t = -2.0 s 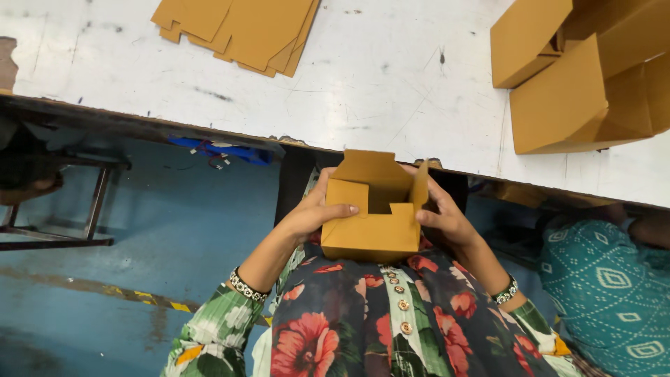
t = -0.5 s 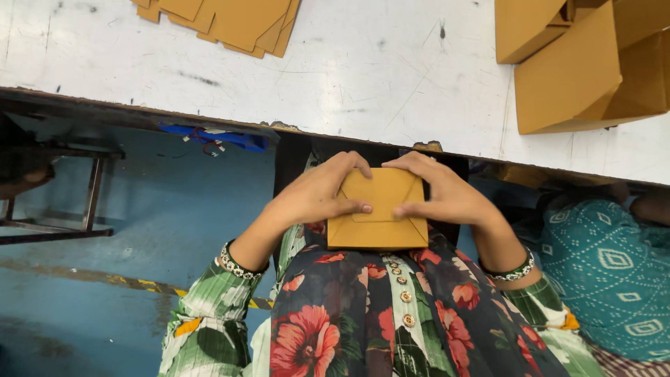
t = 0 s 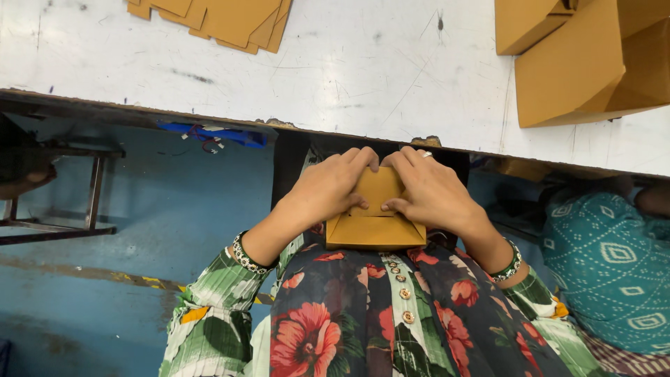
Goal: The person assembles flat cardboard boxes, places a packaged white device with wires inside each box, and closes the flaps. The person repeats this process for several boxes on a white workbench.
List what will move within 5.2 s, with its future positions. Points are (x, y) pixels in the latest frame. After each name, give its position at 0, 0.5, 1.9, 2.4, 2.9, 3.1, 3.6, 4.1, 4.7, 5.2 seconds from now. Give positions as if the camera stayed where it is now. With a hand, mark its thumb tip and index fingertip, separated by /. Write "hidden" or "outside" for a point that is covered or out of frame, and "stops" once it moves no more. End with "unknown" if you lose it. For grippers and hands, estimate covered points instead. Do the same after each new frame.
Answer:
brown cardboard box: (376, 207) (384, 210) (517, 91) (570, 49) (558, 33) (558, 33) (472, 35) (380, 43) (354, 28) (354, 22)
left hand: (365, 207)/(370, 168) (359, 217)/(354, 150) (399, 167)/(393, 132) (354, 146)/(351, 126) (336, 92)/(329, 72) (350, 95)/(337, 69) (360, 117)/(330, 60) (352, 111)/(270, 45) (372, 110)/(286, 34) (358, 102)/(280, 26)
right hand: (384, 209)/(388, 167) (406, 188)/(398, 173) (481, 152)/(586, 118) (531, 110)/(648, 93) (428, 143)/(432, 137) (475, 130)/(528, 112) (490, 86)/(507, 67) outside (438, 64)/(433, 32) outside

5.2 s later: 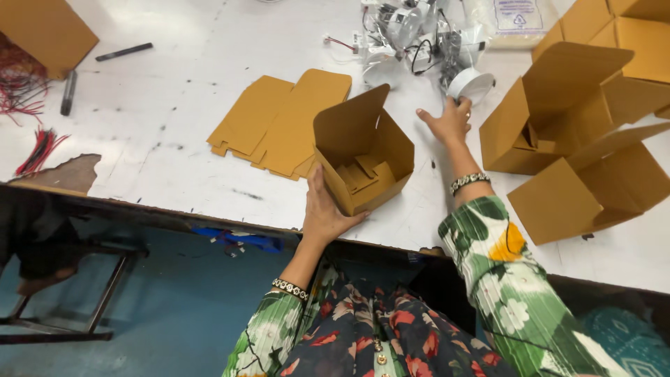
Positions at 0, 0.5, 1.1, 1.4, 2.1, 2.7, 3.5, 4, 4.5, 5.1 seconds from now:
brown cardboard box: (363, 162) (361, 161) (369, 162) (377, 170) (375, 168) (364, 168) (358, 167) (360, 168) (376, 168) (400, 156)
bagged white light with wires: (466, 82) (401, 118) (419, 133) (550, 91) (365, 175) (371, 182) (385, 174) stops
bundle of red and black wires: outside outside outside outside outside outside outside (638, 231) (639, 245) (324, 272)
left hand: (366, 214)/(315, 164) (367, 214)/(317, 163) (365, 217)/(320, 161) (367, 225)/(328, 164) (367, 225)/(327, 163) (366, 226)/(331, 163) (362, 222)/(329, 161) (363, 223)/(330, 162) (368, 223)/(335, 161) (327, 325)/(327, 251)
right hand: (417, 111)/(446, 92) (450, 95)/(415, 71) (406, 146)/(429, 120) (552, 108)/(528, 90) (383, 198)/(370, 146) (382, 185)/(369, 155) (623, 271)/outside (597, 243)/(618, 207) (614, 223)/(613, 208) (336, 240)/(351, 261)

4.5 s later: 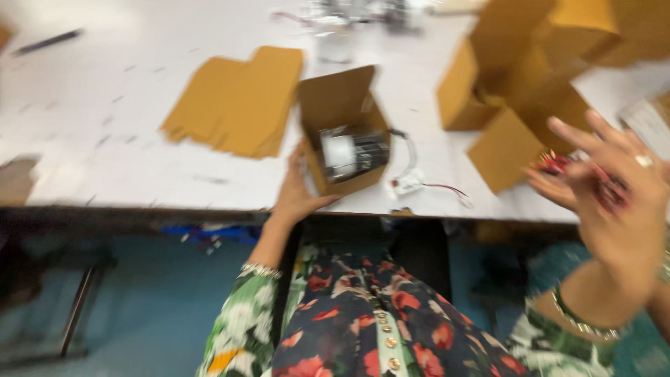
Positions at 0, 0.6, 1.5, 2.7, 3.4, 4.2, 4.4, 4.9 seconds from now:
brown cardboard box: (345, 145) (368, 130) stops
bundle of red and black wires: (586, 178) (297, 249) (155, 201) outside outside stops
left hand: (341, 200)/(301, 140) (308, 303)/(301, 231) (189, 223)/(171, 211) outside outside (278, 246)/(275, 233) (301, 231)/(301, 217) (306, 161)/(302, 140)
right hand: (565, 164)/(564, 151) (307, 217)/(325, 237) (161, 203)/(154, 210) (142, 207)/(130, 170) (146, 205)/(132, 166) (295, 252)/(293, 245) (348, 265)/(346, 256) (389, 198)/(387, 196)

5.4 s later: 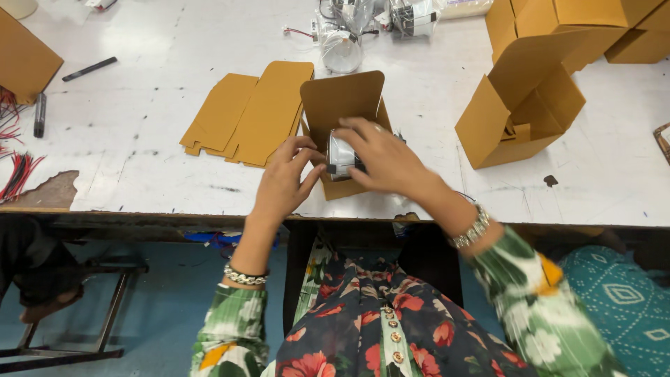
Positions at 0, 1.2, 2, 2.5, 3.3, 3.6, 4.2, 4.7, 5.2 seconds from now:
brown cardboard box: (349, 145) (316, 139) stops
bagged white light with wires: (351, 155) (363, 155) (354, 152) (355, 149) (337, 155) (323, 150) (338, 134) (324, 147) (319, 142)
left hand: (324, 167)/(320, 159) (353, 175)/(365, 141) (344, 171)/(358, 125) (348, 149)/(357, 132) (357, 215)/(351, 199) (350, 193)/(342, 170) (303, 153)/(300, 130) (310, 160)/(305, 134) (317, 169)/(314, 156)
right hand: (353, 170)/(340, 133) (408, 180)/(403, 172) (378, 185)/(372, 163) (397, 175)/(389, 169) (384, 221)/(392, 192) (366, 205)/(367, 178) (311, 151)/(318, 149) (345, 153)/(346, 151) (323, 167)/(331, 125)

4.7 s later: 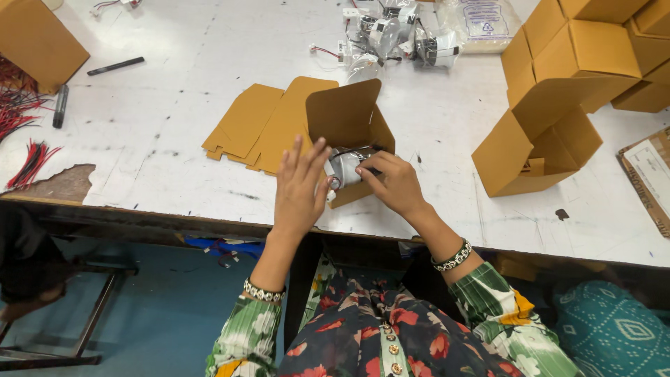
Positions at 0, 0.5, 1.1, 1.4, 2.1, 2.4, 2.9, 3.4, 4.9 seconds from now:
brown cardboard box: (352, 152) (352, 152) (353, 151) (352, 145) (352, 148) (348, 161) (342, 165) (345, 166) (325, 181)
left hand: (329, 176)/(327, 150) (335, 185)/(333, 172) (332, 150)/(332, 153) (329, 177)/(336, 148) (324, 164)/(332, 148) (325, 152)/(327, 138) (316, 152)/(319, 153) (342, 152)/(334, 125) (329, 198)/(326, 168)
right hand: (362, 171)/(362, 169) (339, 183)/(349, 143) (354, 143)/(350, 138) (349, 142)/(351, 143) (383, 110)/(371, 102) (383, 148)/(370, 137) (372, 163)/(372, 128) (353, 167)/(370, 115) (349, 205)/(340, 171)

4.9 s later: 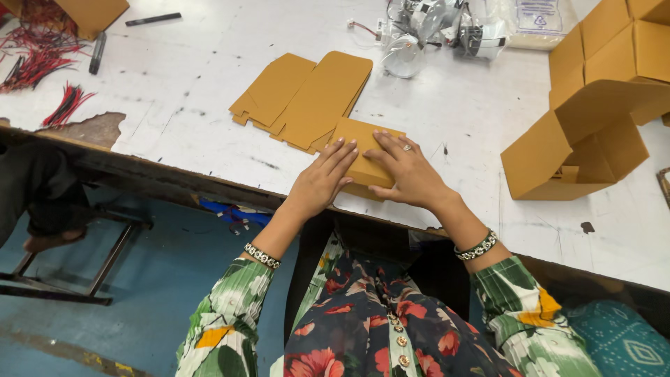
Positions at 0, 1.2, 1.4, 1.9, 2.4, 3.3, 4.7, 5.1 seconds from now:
left hand: (353, 180)/(356, 150) (362, 215)/(378, 170) (363, 213)/(377, 170) (358, 203)/(366, 167) (338, 179)/(341, 167) (340, 172)/(341, 161) (380, 192)/(383, 175) (381, 193)/(384, 176)
right hand: (373, 191)/(369, 155) (379, 180)/(374, 159) (379, 185)/(374, 161) (390, 186)/(393, 181) (381, 196)/(386, 176) (385, 191)/(387, 174) stops

